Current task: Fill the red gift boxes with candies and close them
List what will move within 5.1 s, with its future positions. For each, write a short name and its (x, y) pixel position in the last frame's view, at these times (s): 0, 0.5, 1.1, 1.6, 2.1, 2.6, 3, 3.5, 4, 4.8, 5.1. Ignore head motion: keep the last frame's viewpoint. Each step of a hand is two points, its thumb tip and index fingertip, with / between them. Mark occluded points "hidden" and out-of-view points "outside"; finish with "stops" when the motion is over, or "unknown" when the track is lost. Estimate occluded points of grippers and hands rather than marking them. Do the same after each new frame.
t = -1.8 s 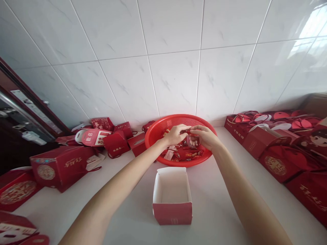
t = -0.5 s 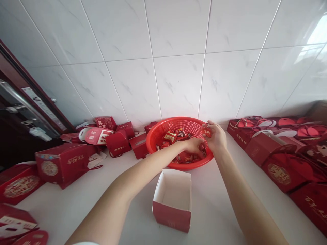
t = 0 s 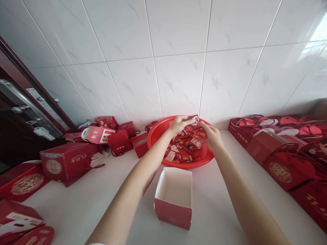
red gift box with folding lid: (174, 198) (174, 198) (174, 198) (174, 198) (174, 198) (174, 198) (174, 198) (174, 198) (174, 198) (178, 205) (178, 204)
handful of wrapped candies: (201, 127) (200, 129) (200, 129) (201, 128) (201, 128) (203, 127) (202, 125) (188, 135) (187, 145) (180, 171) (182, 168)
white and red candy packet: hidden hidden hidden hidden hidden hidden (185, 123) (171, 139) (168, 167) (173, 202) hidden
left hand: (198, 120)/(196, 123) (174, 157)/(171, 153) (174, 142)/(179, 140) (177, 144)/(179, 144) (178, 145)/(178, 144) (193, 146)/(194, 147) (191, 123)/(191, 125) (168, 136)/(170, 127) (165, 163)/(173, 151) (167, 209)/(169, 182) (166, 214)/(173, 177)
right hand: (197, 122)/(198, 125) (195, 125)/(199, 129) (196, 125)/(200, 129) (197, 125)/(200, 128) (197, 125)/(200, 128) (201, 124)/(202, 127) (199, 123)/(201, 125) (183, 132)/(184, 132) (178, 147)/(181, 147) (172, 179)/(178, 184) (177, 174)/(173, 179)

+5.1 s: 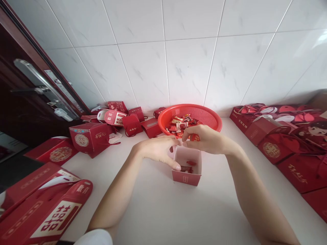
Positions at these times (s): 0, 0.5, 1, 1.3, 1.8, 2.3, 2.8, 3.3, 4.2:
red gift box with folding lid: (187, 167) (188, 168) (196, 156) (196, 151) (195, 161) (198, 170) (196, 169) (193, 171) (206, 170)
handful of wrapped candies: (191, 141) (188, 168) (190, 160) (193, 157) hidden hidden hidden hidden hidden
left hand: (180, 170)/(183, 149) (181, 170)/(185, 146) (185, 167)/(192, 138) (186, 161)/(191, 134) (181, 159)/(187, 148) (188, 159)/(180, 161) (188, 176)/(189, 164) (188, 167)/(189, 159) (207, 165)/(208, 157)
right hand: (189, 142)/(185, 146) (191, 142)/(182, 141) (206, 133)/(197, 127) (209, 141)/(207, 126) (217, 152)/(209, 154) (209, 167)/(204, 153) (203, 160)/(205, 143) (203, 160)/(198, 155) (208, 161)/(204, 160)

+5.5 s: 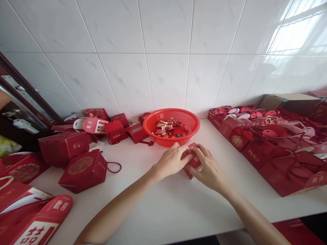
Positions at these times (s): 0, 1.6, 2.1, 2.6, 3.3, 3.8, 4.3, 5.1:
red gift box with folding lid: (193, 161) hidden (270, 119) stops
red gift box with cord handle: (33, 225) (33, 225) (33, 225) (73, 236) (101, 234) (176, 160) (180, 163) (173, 165)
left hand: (192, 155)/(192, 150) (192, 160)/(193, 165) (188, 166)/(192, 167) (95, 204)/(89, 187) (109, 206)/(111, 204) (169, 142)/(170, 141) (180, 149)/(185, 147) (160, 174)/(164, 143)

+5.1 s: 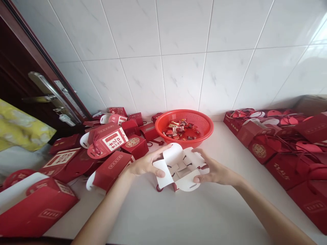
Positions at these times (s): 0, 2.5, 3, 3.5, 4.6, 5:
handful of red wrapped candies: hidden (192, 126) (195, 123) (192, 121) stops
left hand: (166, 176)/(173, 145) (192, 143)/(194, 140) (189, 141)/(193, 138) (189, 121)/(190, 117) (186, 117)/(189, 112) (190, 117)/(194, 110)
right hand: (195, 179)/(189, 152) (194, 127)/(191, 128) (195, 122)/(193, 121) (190, 121)/(191, 120) (192, 119)/(195, 116) (191, 119)/(193, 116)

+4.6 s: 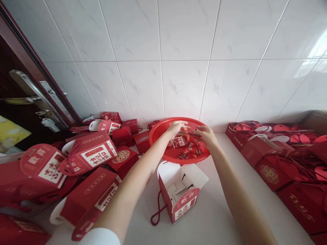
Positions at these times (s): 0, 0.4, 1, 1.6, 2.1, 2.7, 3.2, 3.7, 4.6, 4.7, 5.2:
handful of red wrapped candies: (195, 133) (194, 132) (203, 129) (204, 131) (203, 131) (200, 129) (197, 126) (200, 123) stops
left hand: (185, 128)/(189, 123) (190, 129)/(195, 121) (191, 150)/(193, 151) (172, 140)/(174, 139) (176, 146)/(175, 142) (187, 129)/(184, 124) (193, 119)/(195, 124) unknown
right hand: (192, 132)/(196, 128) (191, 132)/(193, 128) (201, 123)/(203, 125) (201, 126)/(204, 125) (200, 126)/(203, 125) (196, 126)/(200, 125) (196, 126)/(200, 124) (200, 122)/(203, 123) stops

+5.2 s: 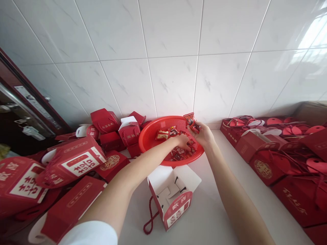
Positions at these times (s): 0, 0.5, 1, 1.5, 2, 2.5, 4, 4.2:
red gift box with cord handle: (173, 196) (173, 196) (173, 196) (173, 198) (174, 203) (173, 207) (180, 211) (182, 208)
handful of red wrapped candies: (192, 123) (194, 122) (179, 143) (169, 175) (166, 204) (162, 216) (172, 220) (174, 218)
small red wrapped candy: (190, 144) (183, 131) (173, 163) hidden hidden hidden hidden hidden
left hand: (190, 151)/(189, 150) (186, 127)/(186, 132) (175, 158)/(179, 159) (153, 200)/(160, 178) (151, 206)/(166, 177) (150, 210)/(167, 180) (158, 219)/(171, 181) (159, 213)/(169, 180)
right hand: (193, 122)/(196, 121) (193, 119)/(198, 120) (185, 143)/(187, 135) (172, 177)/(168, 171) (164, 199)/(160, 193) (169, 198)/(159, 188) outside/(188, 175) outside/(189, 172)

